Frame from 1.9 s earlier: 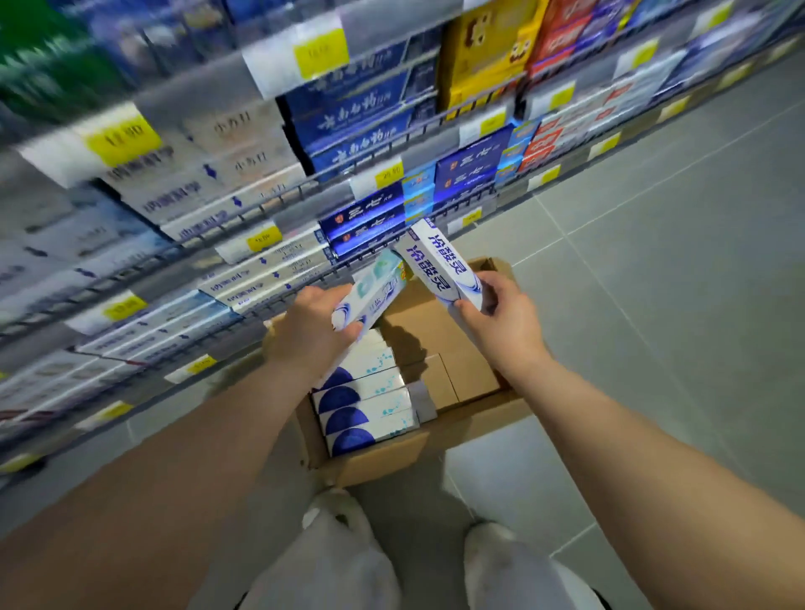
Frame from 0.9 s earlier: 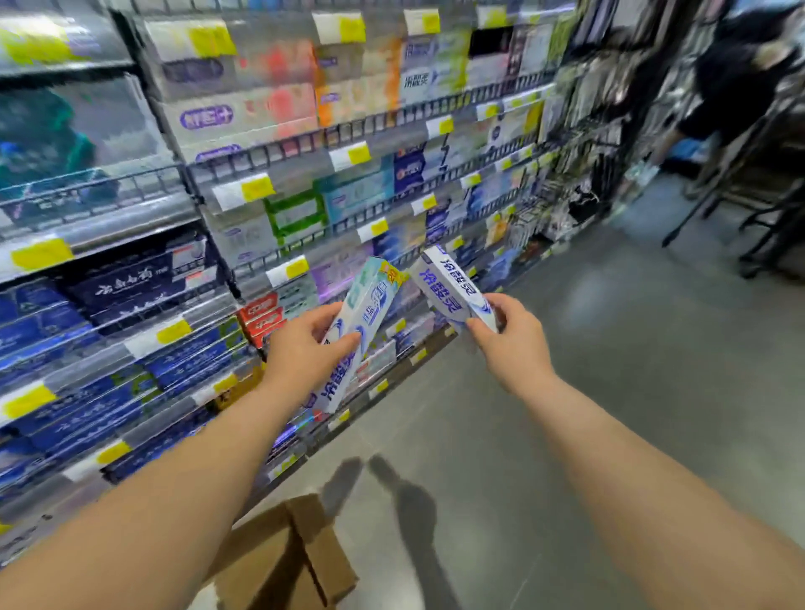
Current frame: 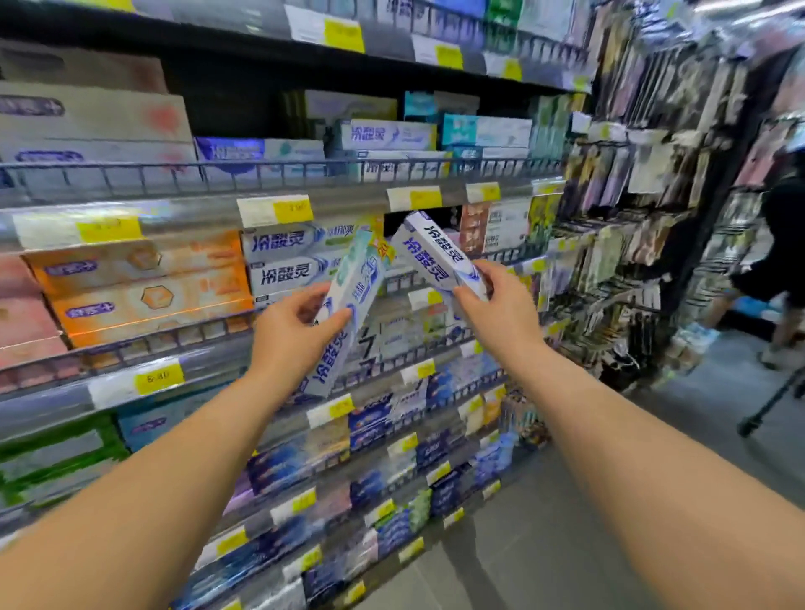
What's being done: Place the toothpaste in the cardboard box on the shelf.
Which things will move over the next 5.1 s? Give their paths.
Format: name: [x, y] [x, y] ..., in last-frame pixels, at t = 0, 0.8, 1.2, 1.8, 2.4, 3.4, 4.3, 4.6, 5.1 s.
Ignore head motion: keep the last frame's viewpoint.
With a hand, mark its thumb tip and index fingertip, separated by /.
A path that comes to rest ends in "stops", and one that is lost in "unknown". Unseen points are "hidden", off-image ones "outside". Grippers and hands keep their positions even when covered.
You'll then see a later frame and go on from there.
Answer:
white and blue toothpaste box with yellow end: [443, 260] [405, 113] [412, 133] [369, 126] [369, 126] hidden hidden hidden hidden
white and blue toothpaste box with yellow end: [346, 308] [366, 179] [373, 179] [437, 128] [434, 132] hidden hidden hidden hidden
left hand: [349, 309]/[332, 286] [361, 190]/[347, 162] [369, 187]/[355, 162] [437, 128]/[435, 110] [429, 164]/[421, 139] unknown
right hand: [456, 281]/[463, 260] [415, 124]/[410, 102] [408, 146]/[397, 121] [494, 132]/[491, 119] [477, 170]/[469, 155] unknown

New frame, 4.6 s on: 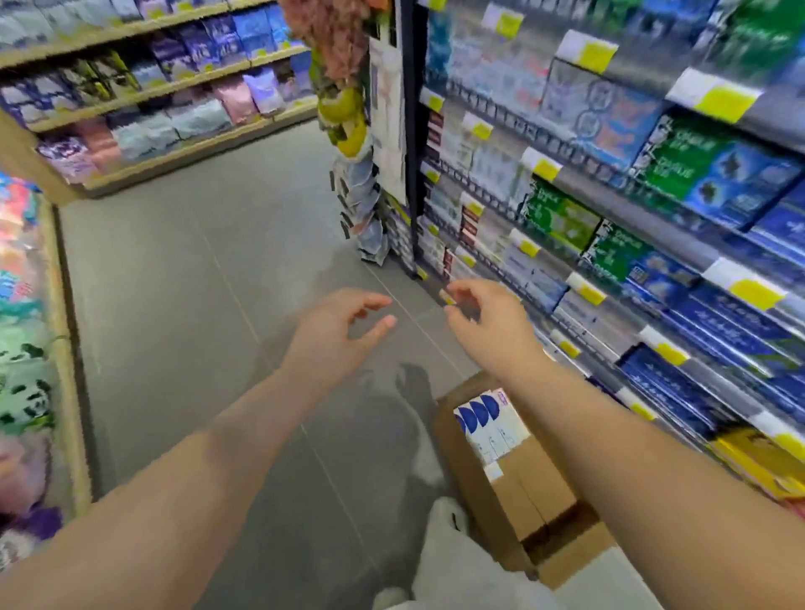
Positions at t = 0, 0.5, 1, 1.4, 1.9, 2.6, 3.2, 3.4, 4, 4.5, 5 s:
white toothpaste box with blue circle: [503, 416] [503, 416] [503, 416] [503, 416] [498, 417] [529, 455] [533, 458] [545, 459] [738, 494] hidden hidden
white toothpaste box with blue circle: [493, 423] [493, 423] [493, 423] [493, 423] [493, 423] [490, 425] [492, 430] [506, 423] [652, 392] outside hidden
left hand: [394, 321]/[391, 307] [471, 210]/[476, 204] [523, 267]/[529, 265] [500, 370]/[496, 368] [476, 400]/[485, 383] [494, 437]/[511, 423] [486, 434]/[502, 427] [499, 427]/[512, 416] [655, 394]/[663, 382] outside unknown
right hand: [448, 303]/[446, 284] [514, 213]/[518, 205] [551, 295]/[562, 295] [514, 397]/[523, 398] [484, 419]/[507, 415] [519, 461]/[538, 468] [523, 462]/[541, 470] [535, 462]/[549, 472] [711, 479]/[755, 524] unknown

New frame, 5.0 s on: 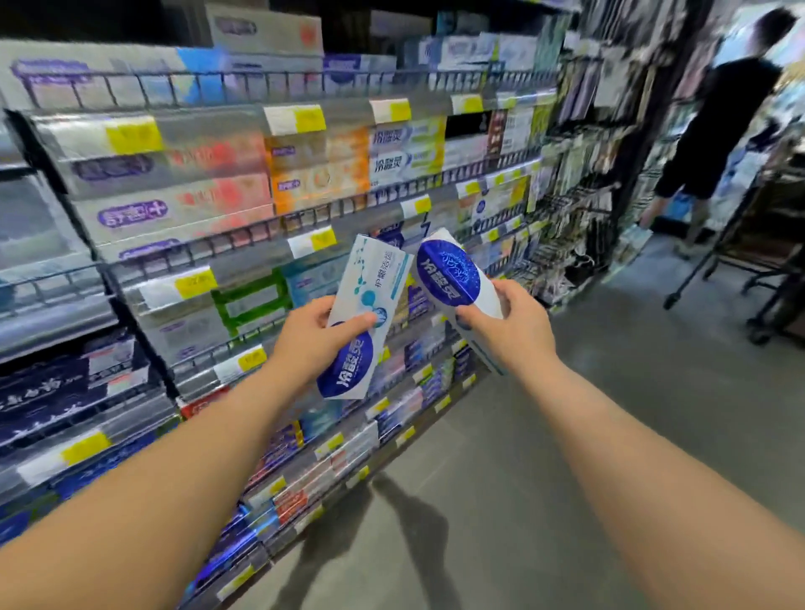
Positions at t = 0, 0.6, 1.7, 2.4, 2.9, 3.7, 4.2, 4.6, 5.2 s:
white toothpaste box with blue circle: [462, 289] [452, 124] [400, 64] [416, 65] hidden hidden hidden hidden hidden
white toothpaste box with blue circle: [365, 317] [404, 170] [383, 93] [426, 37] [403, 64] [428, 68] hidden hidden hidden
left hand: [375, 317]/[365, 304] [412, 167]/[401, 159] [388, 92]/[359, 84] [416, 61]/[410, 13] [407, 61]/[396, 46] [412, 128]/[399, 113] [437, 362]/[415, 358] outside outside
right hand: [458, 306]/[477, 288] [453, 141]/[457, 126] [395, 63]/[382, 43] [435, 82]/[432, 79] [439, 83]/[430, 74] [434, 139]/[421, 132] [431, 328]/[407, 333] outside outside

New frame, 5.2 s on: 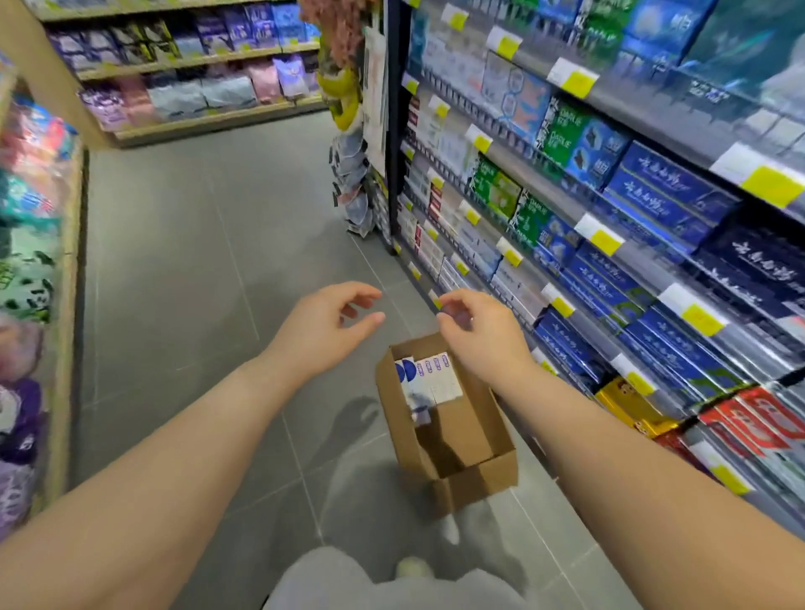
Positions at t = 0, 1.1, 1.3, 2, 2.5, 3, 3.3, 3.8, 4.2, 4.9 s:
white toothpaste box with blue circle: [416, 381] [416, 381] [416, 381] [439, 392] [451, 409] [474, 388] [516, 349] [717, 501] hidden hidden
white toothpaste box with blue circle: [406, 385] [406, 385] [406, 385] [412, 393] [422, 387] [441, 362] [470, 318] [607, 394] outside hidden
left hand: [380, 319]/[382, 300] [415, 335]/[416, 332] [411, 350]/[412, 343] [414, 391]/[428, 383] [420, 393]/[434, 386] [443, 367]/[455, 350] [478, 321]/[488, 302] [623, 411]/[645, 372] outside unknown
right hand: [440, 310]/[439, 295] [426, 369]/[433, 368] [411, 376]/[426, 371] [429, 391]/[441, 388] [443, 409]/[457, 405] [467, 384]/[484, 385] [507, 344]/[529, 348] [684, 487]/[748, 500] unknown

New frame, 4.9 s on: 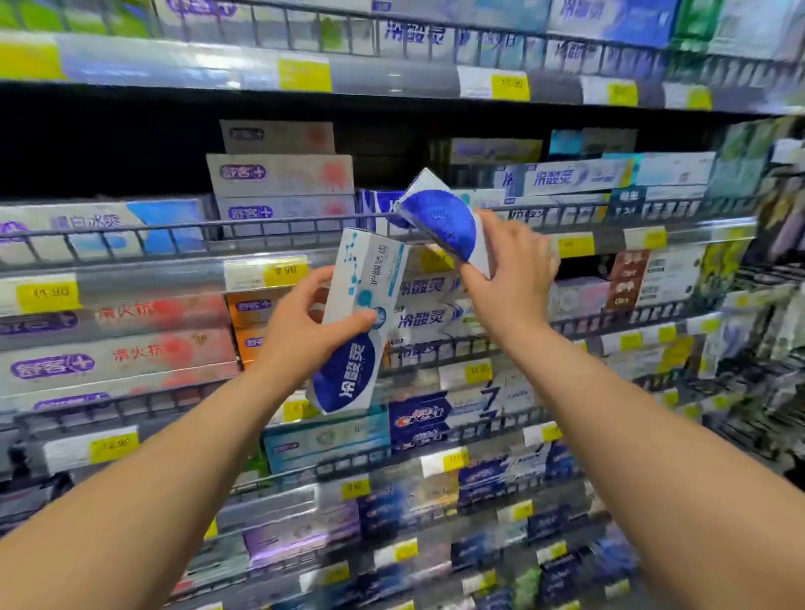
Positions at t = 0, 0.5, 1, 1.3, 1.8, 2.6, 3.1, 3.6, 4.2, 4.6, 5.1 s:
white toothpaste box with blue circle: [449, 226] [451, 165] [458, 162] [441, 164] [495, 162] hidden hidden hidden hidden hidden hidden
white toothpaste box with blue circle: [357, 322] [419, 267] [422, 252] [421, 242] [469, 161] [477, 160] [473, 162] [477, 168] hidden hidden hidden
left hand: [373, 315]/[350, 272] [399, 267]/[372, 230] [405, 253]/[375, 213] [397, 250]/[379, 202] [446, 189]/[464, 123] [475, 194]/[480, 144] [479, 191]/[459, 152] [373, 371]/[352, 342] unknown
right hand: [461, 260]/[474, 212] [463, 190]/[451, 146] [442, 186]/[441, 136] [426, 174]/[423, 134] [507, 212]/[508, 192] [509, 218]/[508, 203] [509, 221]/[510, 199] [412, 349]/[401, 330] unknown

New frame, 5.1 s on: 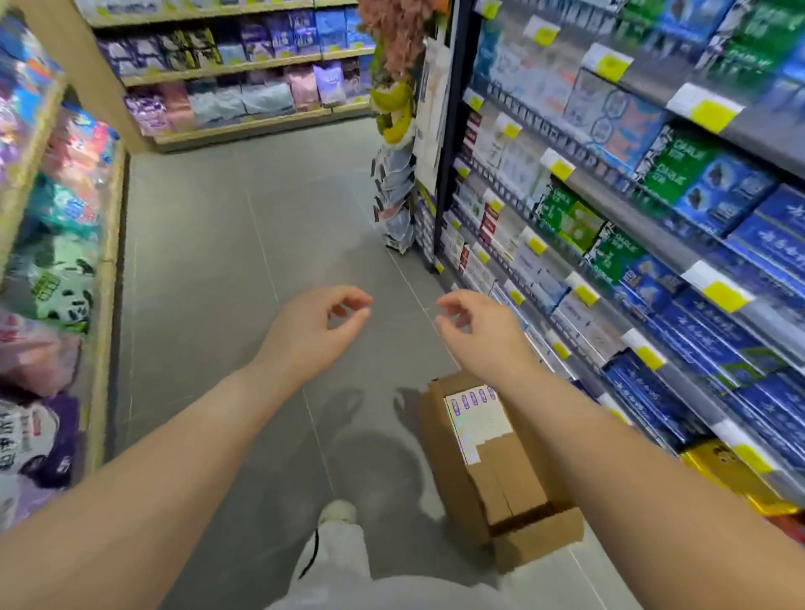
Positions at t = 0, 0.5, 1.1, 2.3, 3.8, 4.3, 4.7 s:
white toothpaste box with purple logo: [497, 409] [497, 409] [497, 409] [496, 406] [519, 447] [570, 394] [652, 498]
white toothpaste box with purple logo: [487, 413] [487, 413] [487, 413] [487, 413] [494, 414] [548, 336] [610, 377]
left hand: [366, 313]/[373, 306] [435, 206]/[439, 202] [524, 203]/[529, 207] [479, 381]/[493, 361] [487, 414]/[502, 415] [542, 341]/[562, 336] [611, 390]/[647, 381]
right hand: [440, 316]/[435, 304] [482, 224]/[483, 219] [554, 236]/[561, 237] [482, 399]/[505, 398] [509, 443]/[520, 452] [571, 381]/[582, 395] [644, 472]/[661, 491]

